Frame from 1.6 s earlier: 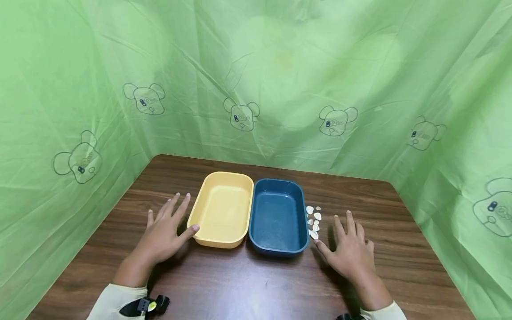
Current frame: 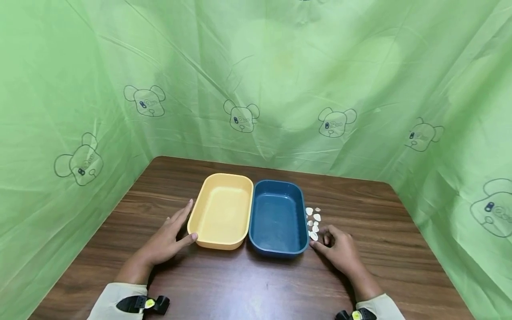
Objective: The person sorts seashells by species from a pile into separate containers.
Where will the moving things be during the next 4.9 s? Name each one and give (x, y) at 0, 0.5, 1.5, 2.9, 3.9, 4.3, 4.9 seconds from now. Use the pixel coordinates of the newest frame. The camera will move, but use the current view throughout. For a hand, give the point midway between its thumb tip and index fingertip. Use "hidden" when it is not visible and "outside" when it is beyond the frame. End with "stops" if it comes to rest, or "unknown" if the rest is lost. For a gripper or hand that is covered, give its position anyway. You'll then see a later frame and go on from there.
white seashell: (314, 236) (314, 236) (314, 236) (322, 222) (302, 213) (292, 229) (292, 229)
right hand: (315, 241) (316, 243) (315, 242) (323, 227) (302, 219) (297, 217) (306, 213)

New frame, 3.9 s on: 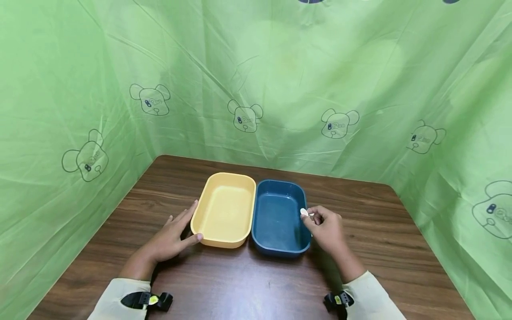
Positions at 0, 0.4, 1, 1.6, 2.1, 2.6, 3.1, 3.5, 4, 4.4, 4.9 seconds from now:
white seashell: (304, 212) (294, 229) stops
right hand: (304, 218) (299, 217) (308, 212) (317, 217) (322, 223) (320, 229) (318, 233) (318, 233) (319, 233) (318, 232) (321, 227)

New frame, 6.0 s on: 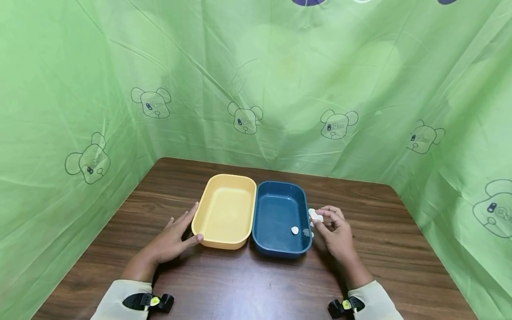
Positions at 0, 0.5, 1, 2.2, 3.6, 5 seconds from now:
white seashell: (315, 217) (305, 220) (300, 223) (293, 240) stops
right hand: (314, 218) (305, 223) (300, 225) (318, 218) (321, 218) (323, 219)

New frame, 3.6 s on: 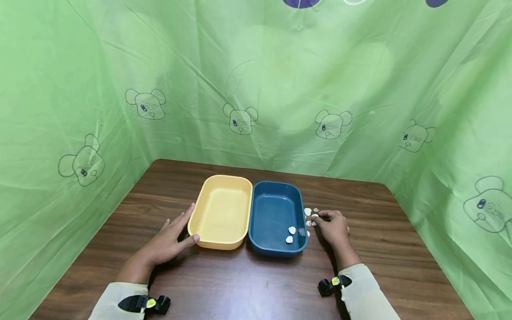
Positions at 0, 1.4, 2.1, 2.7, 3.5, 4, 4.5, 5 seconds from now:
white seashell: (315, 217) (318, 217) (318, 216) (320, 213) (312, 208) (298, 206) (289, 210) (287, 213)
right hand: (317, 217) (319, 218) (320, 218) (322, 216) (315, 210) (299, 207) (290, 212) (288, 215)

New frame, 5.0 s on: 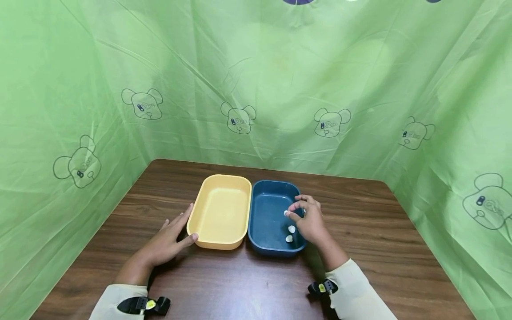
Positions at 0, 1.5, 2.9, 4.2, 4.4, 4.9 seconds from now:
white seashell: (286, 212) (283, 223) stops
right hand: (287, 214) (316, 207) (310, 209) (311, 210) stops

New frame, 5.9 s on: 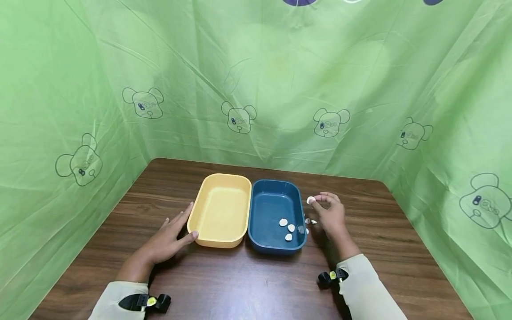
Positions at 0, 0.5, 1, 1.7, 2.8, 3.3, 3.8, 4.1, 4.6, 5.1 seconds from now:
white seashell: (310, 200) (305, 200) (299, 202) (293, 206) (290, 218) stops
right hand: (312, 201) (307, 201) (300, 203) (292, 206) (301, 205) (306, 208) (310, 212) (311, 218) (310, 224) (306, 231)

